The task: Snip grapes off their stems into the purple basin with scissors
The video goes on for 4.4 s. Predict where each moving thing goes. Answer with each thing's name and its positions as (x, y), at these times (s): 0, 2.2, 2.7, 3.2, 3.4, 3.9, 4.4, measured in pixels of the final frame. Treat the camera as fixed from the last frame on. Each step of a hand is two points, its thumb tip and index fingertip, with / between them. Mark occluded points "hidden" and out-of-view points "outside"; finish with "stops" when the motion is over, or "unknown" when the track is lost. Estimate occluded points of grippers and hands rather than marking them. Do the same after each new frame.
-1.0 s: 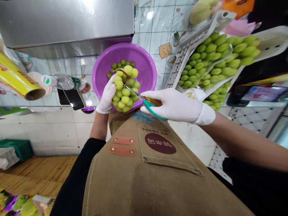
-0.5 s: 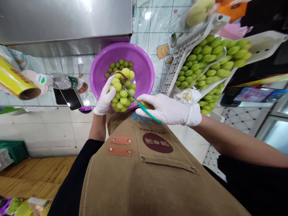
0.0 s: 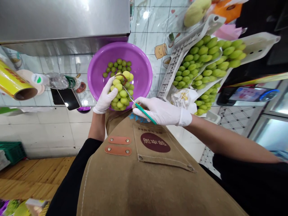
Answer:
bunch of green grapes: (122, 91) hidden hidden (127, 89) (126, 89) stops
green and yellow handled scissors: (139, 107) (149, 112) (142, 114) (143, 110) (143, 107) (142, 106) (138, 103)
right hand: (129, 111)/(138, 111) (143, 112)/(139, 122) (130, 106)/(127, 123) (128, 97)/(131, 115) (128, 97)/(132, 113) (135, 86)/(125, 105) (130, 87)/(127, 103)

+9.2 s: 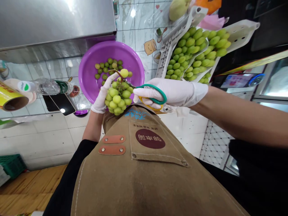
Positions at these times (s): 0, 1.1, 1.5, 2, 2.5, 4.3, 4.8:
bunch of green grapes: (119, 95) (116, 99) (115, 98) (115, 100) (113, 101) hidden hidden
green and yellow handled scissors: (145, 94) (148, 93) (149, 98) (144, 103) (141, 103) (142, 95) (133, 101)
left hand: (100, 80)/(119, 73) (96, 80)/(121, 79) (96, 89)/(116, 73) (98, 92)/(116, 73) (97, 90)/(114, 74) unknown
right hand: (129, 92)/(141, 102) (136, 102)/(149, 102) (142, 91)/(143, 111) (141, 83)/(131, 113) (127, 102)/(133, 116) (128, 84)/(128, 107) (117, 92)/(123, 112)

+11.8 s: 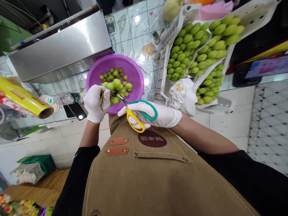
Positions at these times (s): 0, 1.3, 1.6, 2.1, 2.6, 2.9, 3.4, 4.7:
left hand: (107, 90)/(107, 94) (110, 91)/(108, 94) (110, 92)/(109, 96) (111, 93)/(109, 96) (113, 95)/(108, 97) (111, 94)/(107, 96) (105, 93)/(105, 96) (97, 87)/(102, 94)
right hand: (122, 106)/(118, 117) (118, 111)/(123, 118) (124, 113)/(121, 113) (123, 103)/(123, 113) (121, 100)/(122, 110) (122, 101)/(122, 112) (129, 95)/(122, 106) (125, 113)/(136, 115)

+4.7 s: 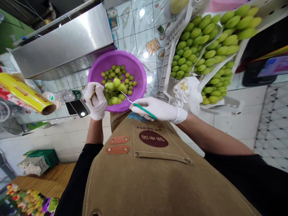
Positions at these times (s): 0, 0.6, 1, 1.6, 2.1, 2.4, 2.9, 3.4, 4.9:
bunch of green grapes: (114, 92) (117, 93) (118, 92) (116, 91) (113, 90) (111, 88) (113, 89) (117, 85) (119, 83)
green and yellow handled scissors: (137, 106) (135, 105) (136, 104) (135, 105) (133, 105) (136, 103) (130, 103) (131, 99) (130, 94)
left hand: (98, 85)/(103, 92) (103, 84)/(105, 91) (107, 83)/(108, 90) (106, 83)/(106, 89) (97, 81)/(100, 88) (93, 81)/(97, 88) (94, 84)/(99, 88) (101, 78)/(103, 84) (111, 71)/(110, 79)
right hand: (125, 112)/(137, 114) (129, 110)/(142, 107) (130, 110)/(140, 108) (129, 111)/(138, 108) (131, 110)/(136, 107) (132, 108)/(137, 107) (126, 108)/(130, 106) (131, 101)/(130, 98) (131, 96)/(132, 92)

